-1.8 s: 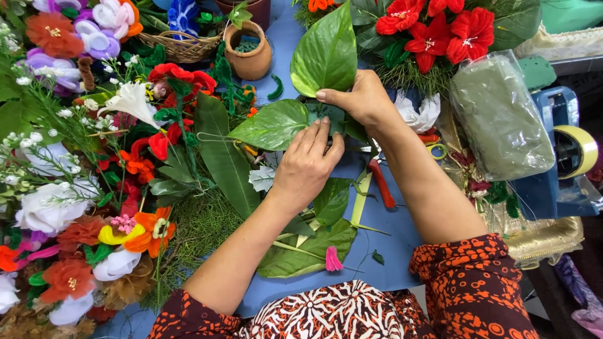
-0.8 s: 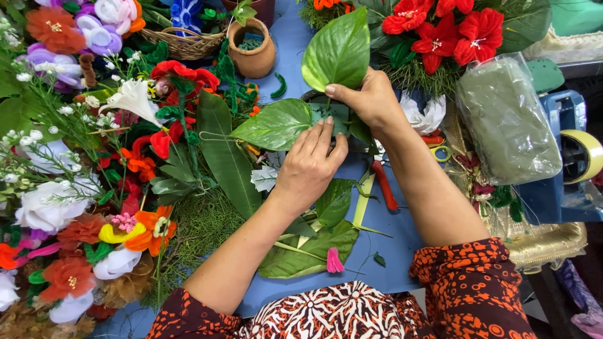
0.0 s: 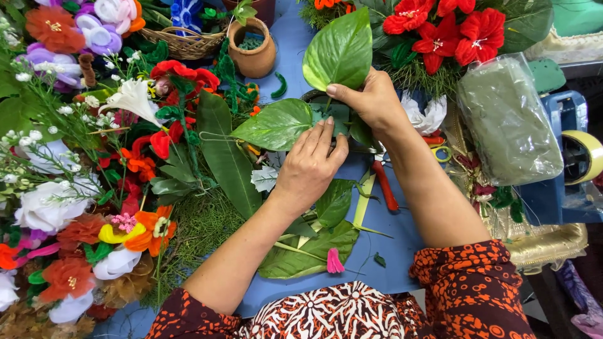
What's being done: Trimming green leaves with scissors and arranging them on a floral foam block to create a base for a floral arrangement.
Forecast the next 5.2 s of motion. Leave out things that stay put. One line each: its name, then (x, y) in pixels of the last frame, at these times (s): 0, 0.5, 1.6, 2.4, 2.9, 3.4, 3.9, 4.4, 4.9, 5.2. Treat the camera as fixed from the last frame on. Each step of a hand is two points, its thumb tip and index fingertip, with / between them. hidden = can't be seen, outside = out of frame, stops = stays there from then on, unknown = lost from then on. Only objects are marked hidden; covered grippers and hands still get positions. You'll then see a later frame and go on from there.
large bright green heart-shaped leaf: (338, 54) (335, 59) (330, 66) (325, 75) (323, 70) (321, 71) (320, 85) stops
left hand: (335, 142)/(342, 137) (335, 142)/(342, 137) (332, 142)/(341, 136) (333, 143)/(342, 137) (332, 143)/(341, 137) (331, 142)/(342, 136) (331, 143)/(342, 137) (331, 142)/(344, 133) (327, 139)/(339, 122) (331, 147)/(323, 117)
right hand: (326, 90)/(332, 75) (323, 95)/(329, 81) (316, 106)/(322, 93) (313, 109)/(317, 96) (316, 109)/(320, 96) (316, 116)/(320, 101) (351, 93)/(356, 73) (376, 132)/(377, 130) (370, 143)/(371, 141) (371, 146)/(372, 142)

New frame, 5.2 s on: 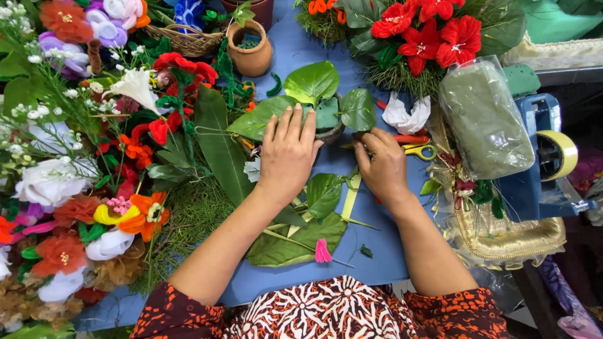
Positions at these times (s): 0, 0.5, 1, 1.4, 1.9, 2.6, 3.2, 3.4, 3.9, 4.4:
large bright green heart-shaped leaf: (312, 82) (312, 82) (312, 82) (312, 82) (298, 70) (295, 67) (314, 44) (313, 51) (314, 41) (310, 46)
left hand: (320, 141)/(312, 112) (316, 149)/(308, 118) (323, 147)/(320, 126) (320, 149)/(320, 127) (307, 145)/(318, 127) (305, 142)/(318, 129) (316, 143)/(319, 127) (316, 142)/(319, 127) (309, 142)/(318, 127) (307, 142)/(318, 127)
right hand: (358, 142)/(359, 139) (358, 145)/(363, 147) (345, 146)/(343, 143) (337, 63)/(344, 67) (303, 83)/(313, 43) (305, 99)/(315, 67) (315, 72)/(315, 64) (317, 88)/(319, 72) (311, 77)/(315, 60) (309, 87)/(333, 90)

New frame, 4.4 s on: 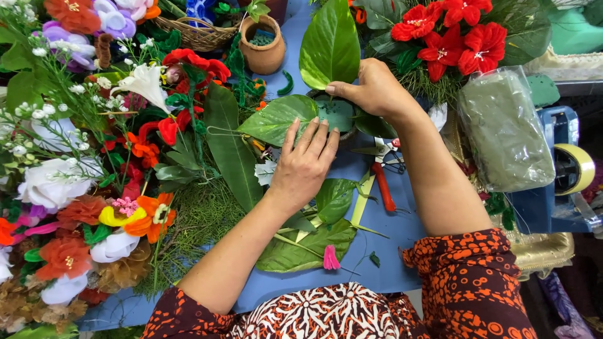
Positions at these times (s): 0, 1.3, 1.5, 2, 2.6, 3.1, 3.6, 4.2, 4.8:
large bright green heart-shaped leaf: (330, 46) (336, 49) (341, 44) (337, 38) (333, 35) (327, 47) (328, 49) (322, 54) (323, 58)
right hand: (326, 89)/(350, 93) (325, 94)/(327, 85) (327, 84)/(328, 77) (328, 80)/(327, 73) (326, 75)/(325, 69) (322, 88)/(324, 85) (322, 92)/(323, 80) (319, 98)/(323, 88) (321, 102)/(328, 93)

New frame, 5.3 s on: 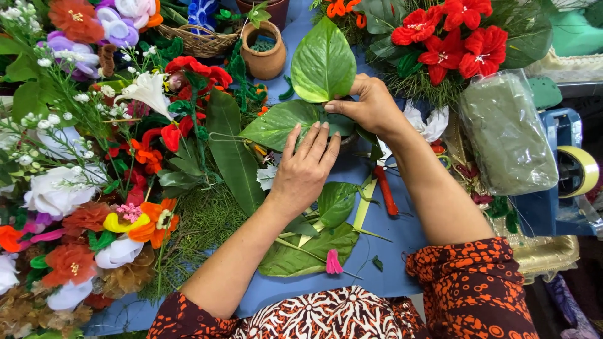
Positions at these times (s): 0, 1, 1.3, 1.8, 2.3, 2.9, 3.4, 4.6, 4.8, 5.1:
large bright green heart-shaped leaf: (323, 63) (320, 70) (320, 74) (321, 75) (321, 76) (319, 74) (321, 87) stops
right hand: (322, 110)/(330, 101) (325, 115)/(329, 105) (326, 113)/(328, 103) (325, 114)/(329, 106) (323, 115)/(325, 102) (326, 116)/(325, 104) (362, 112)/(359, 99) (370, 110)/(372, 110) (355, 113)/(358, 113) (348, 109)/(353, 112)

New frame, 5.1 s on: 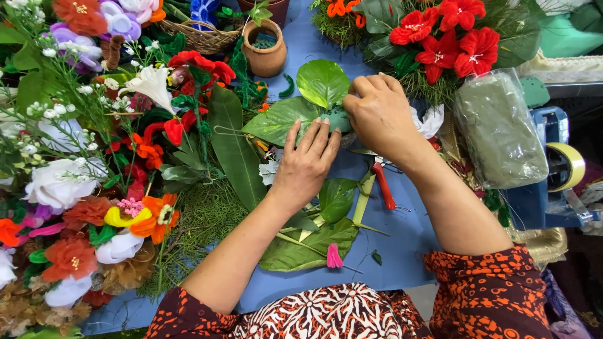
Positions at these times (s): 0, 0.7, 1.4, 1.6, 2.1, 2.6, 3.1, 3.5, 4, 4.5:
left hand: (325, 148)/(338, 132) (333, 154)/(339, 131) (327, 149)/(338, 131) (329, 149)/(338, 131) (328, 148)/(337, 130) (333, 150)/(337, 131) (334, 150)/(341, 130) (326, 140)/(326, 119) (318, 157)/(304, 155) (317, 152)/(312, 150)
right hand: (349, 105)/(353, 109) (342, 117)/(345, 110) (347, 116)/(352, 106) (354, 111)/(352, 110) (351, 103)/(349, 103) (347, 104)/(344, 105) (372, 93)/(383, 84) (372, 145)/(371, 137) (347, 155)/(347, 150) (337, 176)/(333, 168)

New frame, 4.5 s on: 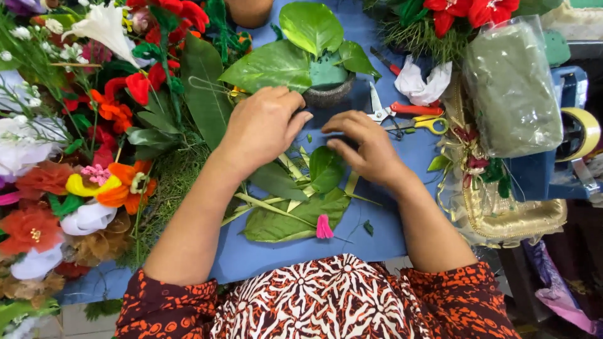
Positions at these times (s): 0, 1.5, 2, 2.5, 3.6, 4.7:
small glossy green leaf: (326, 169) (336, 127) (326, 127) (331, 118) (349, 134) (349, 132)
red-handled pruning shears: (384, 117) (384, 117) (384, 117) (386, 120) (382, 131) (375, 129)
left hand: (304, 112)/(298, 110) (335, 111)/(334, 103) (322, 104)/(338, 88) (329, 106)/(338, 102) (344, 119)/(352, 89) (347, 122)/(351, 100)
right hand: (326, 140)/(322, 131) (351, 117)/(357, 112) (395, 102)/(397, 101) (372, 149)/(392, 99) (361, 137)/(355, 128) (350, 135)/(349, 125)

